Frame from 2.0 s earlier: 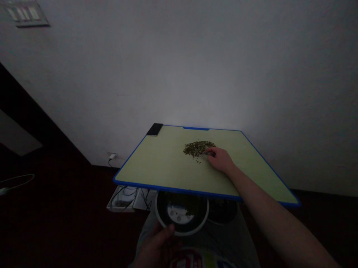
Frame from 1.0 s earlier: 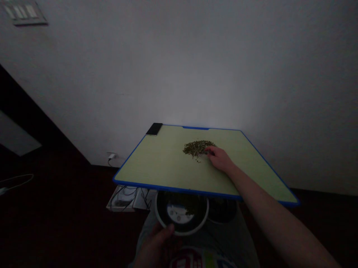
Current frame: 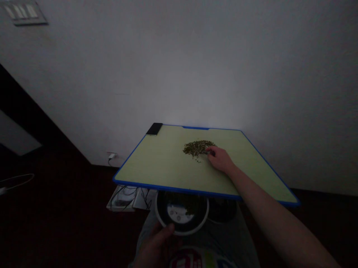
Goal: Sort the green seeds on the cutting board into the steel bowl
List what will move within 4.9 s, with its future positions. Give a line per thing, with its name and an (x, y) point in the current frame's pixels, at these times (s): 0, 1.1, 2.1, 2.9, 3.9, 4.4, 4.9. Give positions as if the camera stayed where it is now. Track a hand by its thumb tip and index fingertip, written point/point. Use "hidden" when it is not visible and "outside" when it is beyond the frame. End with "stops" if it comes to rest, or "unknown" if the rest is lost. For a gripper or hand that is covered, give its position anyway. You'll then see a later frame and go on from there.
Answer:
small clear plastic scraper: (204, 155) (204, 155) (203, 155) (200, 157) (193, 169) (187, 181) (190, 170)
right hand: (210, 155)/(205, 152) (208, 154)/(204, 151) (207, 155)/(203, 151) (205, 156)/(199, 152) (197, 168)/(193, 165) (193, 179)/(189, 177) (195, 166)/(189, 164)

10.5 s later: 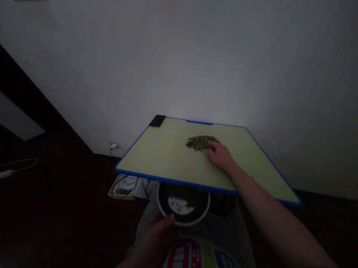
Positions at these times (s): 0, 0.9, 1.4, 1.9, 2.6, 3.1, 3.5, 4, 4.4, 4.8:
steel bowl with green seeds: (183, 201) (183, 201) (183, 202) (184, 201) (184, 202) (184, 202) (182, 201) (174, 196) (173, 195) (170, 192)
small clear plastic scraper: (204, 150) (204, 151) (204, 151) (205, 151) (193, 154) (189, 175) (188, 180) (200, 187) (219, 167) (233, 139)
left hand: (175, 215)/(173, 208) (175, 214)/(172, 207) (174, 215)/(173, 206) (175, 215)/(173, 205) (175, 215)/(173, 206) (175, 215)/(173, 207) (174, 213)/(173, 203) (169, 206)/(167, 199) (168, 205)/(168, 201) (162, 194)/(164, 191)
right hand: (210, 149)/(206, 147) (209, 149)/(204, 147) (210, 149)/(206, 147) (211, 150)/(206, 147) (197, 151)/(191, 148) (193, 171)/(185, 169) (190, 178)/(183, 176) (204, 182)/(196, 179) (224, 167)/(218, 163) (236, 142)/(235, 141)

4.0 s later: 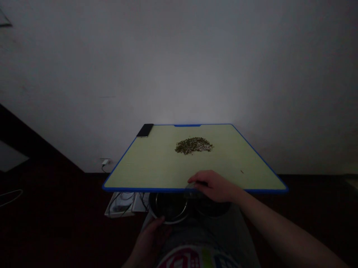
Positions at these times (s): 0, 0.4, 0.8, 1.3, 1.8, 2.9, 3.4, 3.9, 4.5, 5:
shiny steel bowl: (213, 206) (213, 206) (213, 206) (213, 206) (213, 206) (217, 209) (215, 215) stops
small clear plastic scraper: (192, 191) (209, 168) (219, 138) (213, 140) (213, 145) (212, 146) stops
left hand: (166, 216)/(164, 209) (166, 216)/(166, 211) (158, 205)/(160, 201) unknown
right hand: (196, 185)/(188, 183) (214, 167)/(208, 163) (222, 141)/(222, 139) (217, 140)/(215, 141) (217, 144)/(214, 144) (217, 146)/(213, 147) (216, 146)/(213, 147) stops

